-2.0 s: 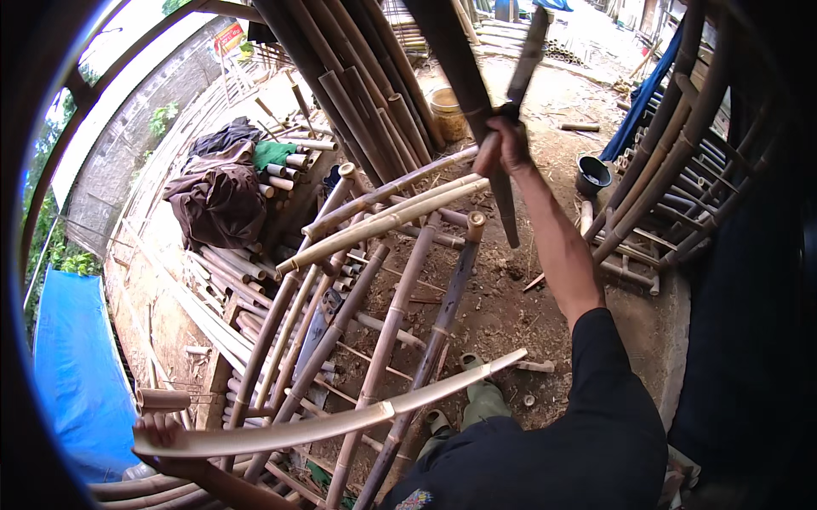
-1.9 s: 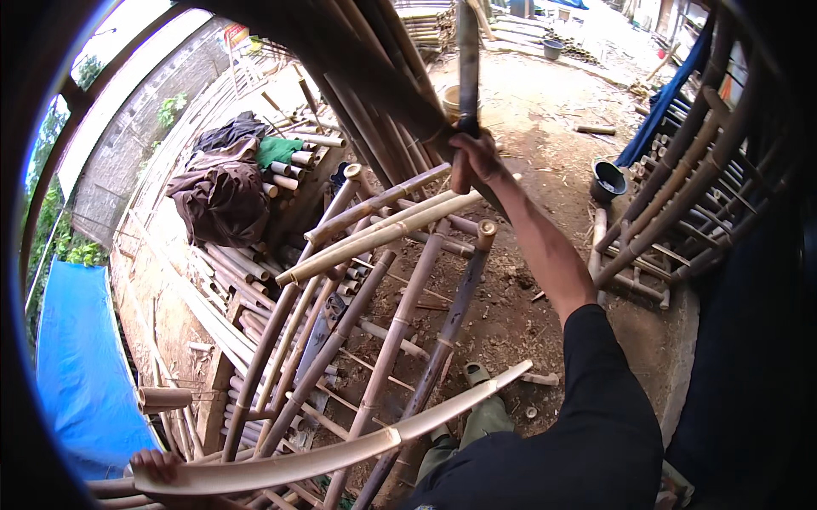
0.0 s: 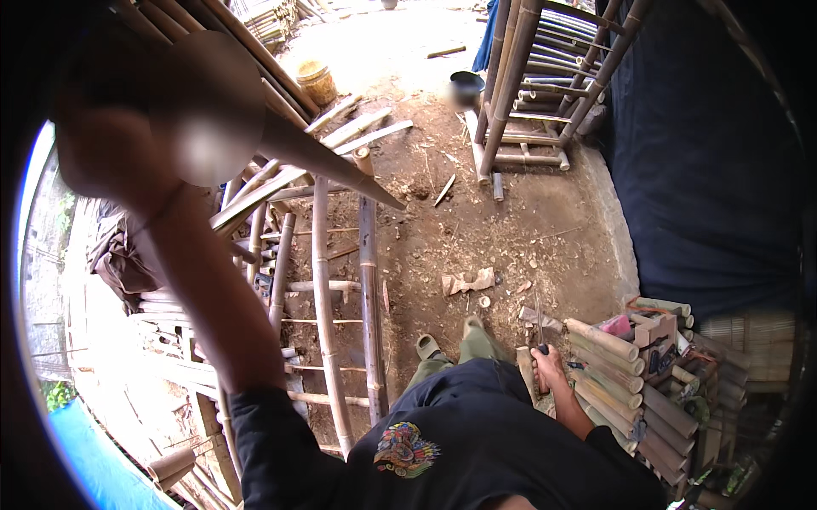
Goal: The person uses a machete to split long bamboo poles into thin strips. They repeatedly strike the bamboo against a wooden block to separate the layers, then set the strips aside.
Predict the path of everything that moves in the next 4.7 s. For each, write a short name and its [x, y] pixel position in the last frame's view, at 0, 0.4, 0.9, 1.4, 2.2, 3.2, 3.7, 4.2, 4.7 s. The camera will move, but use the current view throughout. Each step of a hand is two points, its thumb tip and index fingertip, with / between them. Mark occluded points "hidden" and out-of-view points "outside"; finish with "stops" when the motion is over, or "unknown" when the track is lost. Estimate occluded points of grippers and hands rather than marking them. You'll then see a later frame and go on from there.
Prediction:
machete: [539, 334] [554, 296] [679, 318] [670, 349] [679, 279] [602, 40] [520, 63] [482, 177] [498, 220]
long dark split bamboo slat: [300, 149] [444, 95] [644, 316] [643, 325] [686, 304] [582, 90] [517, 76] [504, 50] [495, 153]
right hand: [534, 350]/[538, 351] [547, 335]/[546, 331] [652, 398]/[655, 373] [652, 409]/[651, 384] [673, 315]/[661, 300] [599, 87]/[612, 89] [506, 78]/[524, 96] [470, 193]/[480, 196] [496, 240]/[507, 238]

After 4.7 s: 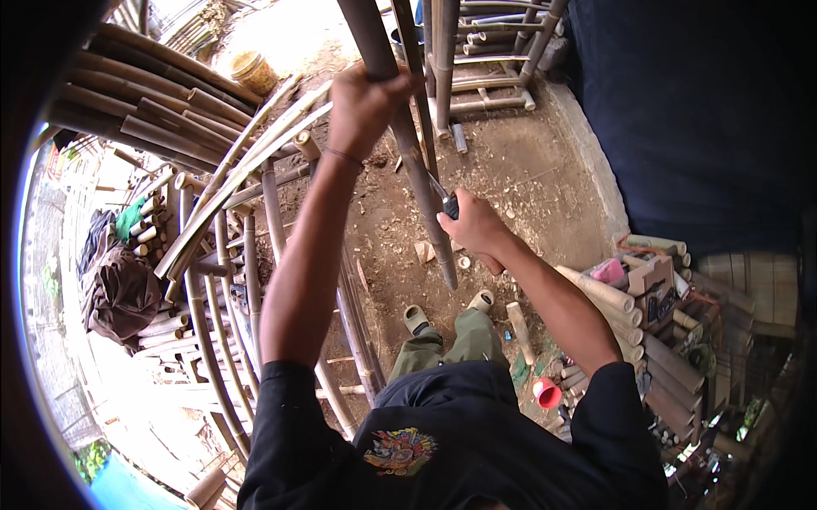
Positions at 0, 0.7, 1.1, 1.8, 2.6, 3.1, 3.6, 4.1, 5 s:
machete: [442, 195] [443, 240] [406, 236] [442, 246] [438, 279] [402, 289] [517, 275] [453, 270] [401, 273]
long dark split bamboo slat: [403, 127] [396, 145] [399, 158] [409, 178] [400, 210] [349, 285] [332, 432] [288, 399] [194, 299]
thin bamboo strip: hidden hidden hidden hidden hidden hidden [345, 390] [284, 361] [303, 381]
left hand: [420, 71]/[411, 74] [419, 104]/[413, 106] [354, 122]/[351, 120] [395, 180]/[389, 171] [368, 187]/[369, 211] [148, 309]/[167, 305] [257, 496]/[269, 499] [284, 488]/[290, 476] [78, 406]/[78, 332]
right hand: [442, 219]/[456, 214] [442, 261]/[446, 263] [412, 249]/[421, 245] [416, 268]/[420, 275] [442, 303]/[444, 306] [446, 299]/[451, 291] [532, 297]/[538, 299] [470, 293]/[477, 294] [429, 350]/[425, 336]

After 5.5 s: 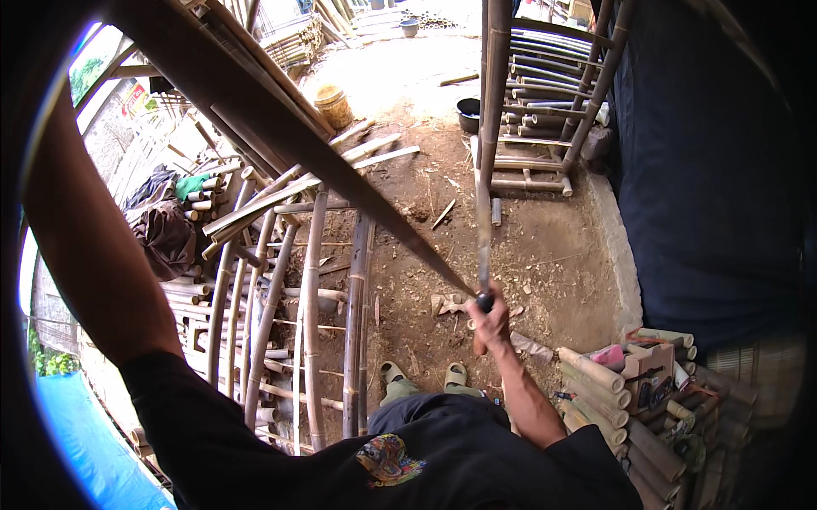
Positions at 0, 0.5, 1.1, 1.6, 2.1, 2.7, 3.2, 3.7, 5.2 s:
machete: [484, 249] [554, 349] [521, 382] [546, 356] [585, 323] [552, 335] [588, 328] [553, 300] [409, 145]
long dark split bamboo slat: [313, 150] [364, 144] [332, 178] [435, 240] [529, 329] [549, 338] [628, 430] [541, 279] [361, 97]
right hand: [473, 306]/[482, 289] [524, 382]/[533, 374] [486, 411]/[495, 403] [524, 405]/[527, 395] [556, 433]/[569, 405] [536, 420]/[555, 395] [565, 356]/[576, 339] [542, 339]/[554, 329] [399, 158]/[423, 159]

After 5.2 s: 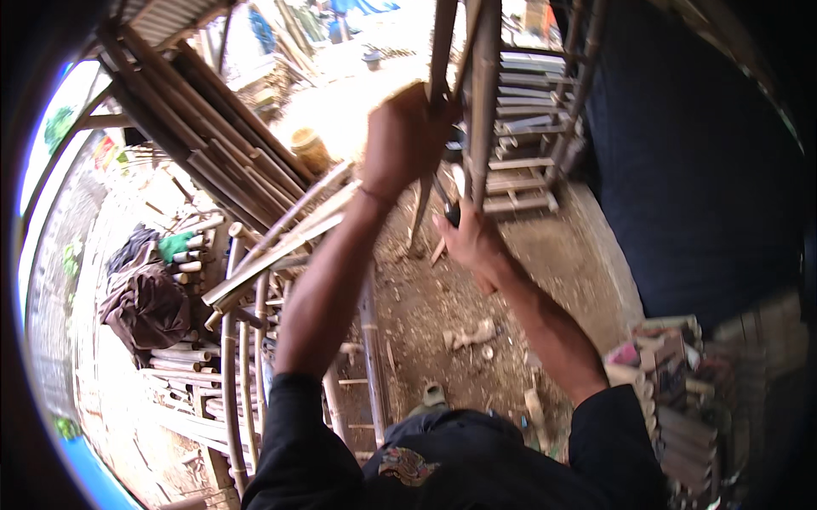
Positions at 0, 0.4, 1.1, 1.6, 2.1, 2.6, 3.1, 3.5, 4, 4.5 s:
machete: [444, 198] [528, 211] [511, 283] [508, 262] [475, 310] [475, 311] [477, 354] [457, 339] [535, 352] [492, 343]
long dark split bamboo slat: [430, 159] [517, 228] [504, 208] [499, 212] [461, 229] [461, 262] [484, 295] [428, 327] [329, 469] [310, 439]
thin bamboo strip: hidden hidden hidden hidden hidden hidden hidden hidden [355, 427] [291, 419]
left hand: [470, 93]/[440, 85] [541, 83]/[532, 89] [526, 99]/[515, 100] [522, 195]/[520, 196] [497, 264]/[487, 254] [480, 278]/[477, 271] [466, 282]/[464, 274] [301, 263]/[317, 261] [228, 509]/[230, 506] outside
right hand: [439, 214]/[458, 211] [521, 248]/[539, 252] [506, 290]/[515, 294] [515, 276]/[522, 277] [484, 343]/[490, 342] [475, 338]/[481, 345] [480, 376]/[479, 378] [480, 365]/[486, 362] [545, 360]/[548, 362] [503, 368]/[509, 368]

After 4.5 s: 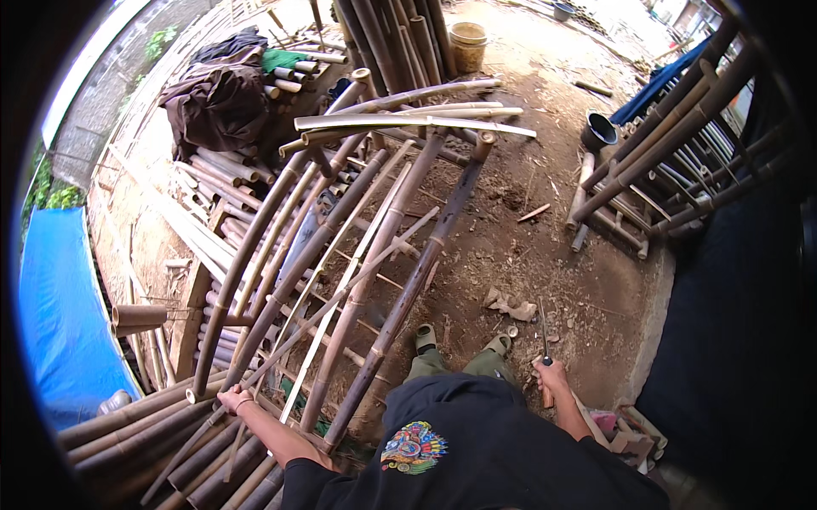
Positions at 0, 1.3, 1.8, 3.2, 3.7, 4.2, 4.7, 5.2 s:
machete: [544, 338] [561, 340] [531, 285] [506, 298] [511, 299] [518, 308] [560, 342] [601, 297]
long dark split bamboo slat: [319, 312] [593, 285] [563, 287] hidden hidden [489, 286] [493, 352] [536, 315]
thin bamboo strip: [313, 283] hidden hidden hidden hidden hidden [336, 283] [336, 283]
left hand: [214, 384]/[225, 387] [599, 270]/[580, 278] [574, 277]/[561, 288] unknown
right hand: [537, 366]/[540, 369] [558, 372]/[559, 371] [531, 315]/[534, 319] [506, 316]/[509, 319] [508, 313]/[509, 319] [515, 317]/[520, 315] [540, 338]/[528, 342] [589, 289]/[583, 295]

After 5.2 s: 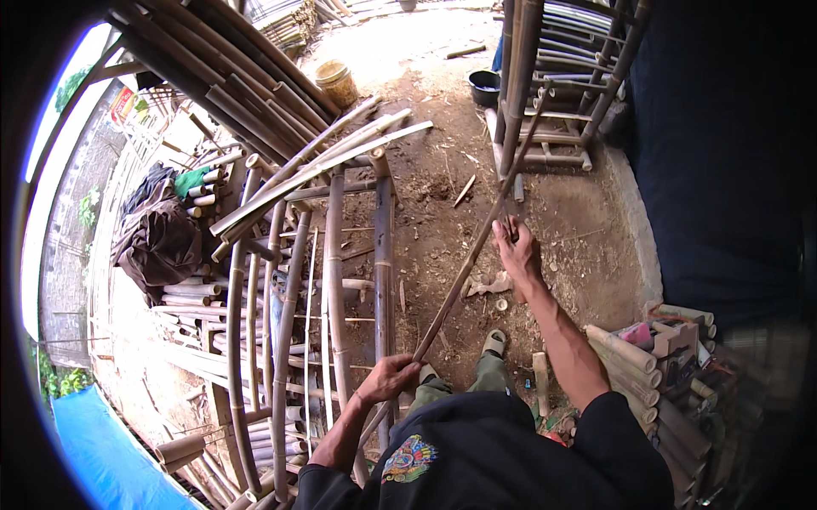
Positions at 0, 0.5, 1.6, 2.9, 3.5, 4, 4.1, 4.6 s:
machete: [512, 229] [360, 262] [504, 90] [417, 188] [461, 141] [605, 63] [574, 108] [395, 237]
long dark split bamboo slat: [457, 283] [376, 256] [442, 276] [418, 256] [435, 257] [445, 260] [430, 256] [414, 237]
left hand: [417, 364]/[422, 362] [372, 333]/[371, 318] [363, 441]/[364, 433] [394, 364]/[399, 345] [391, 411]/[399, 396] [371, 450]/[383, 443] [383, 410]/[394, 393] [391, 311]/[405, 292]
right hand: [492, 230]/[496, 238] [386, 306]/[417, 288] [518, 115]/[536, 126] [442, 238]/[458, 237] [497, 166]/[513, 178] [601, 91]/[599, 119] [565, 121]/[567, 141] [434, 268]/[460, 254]

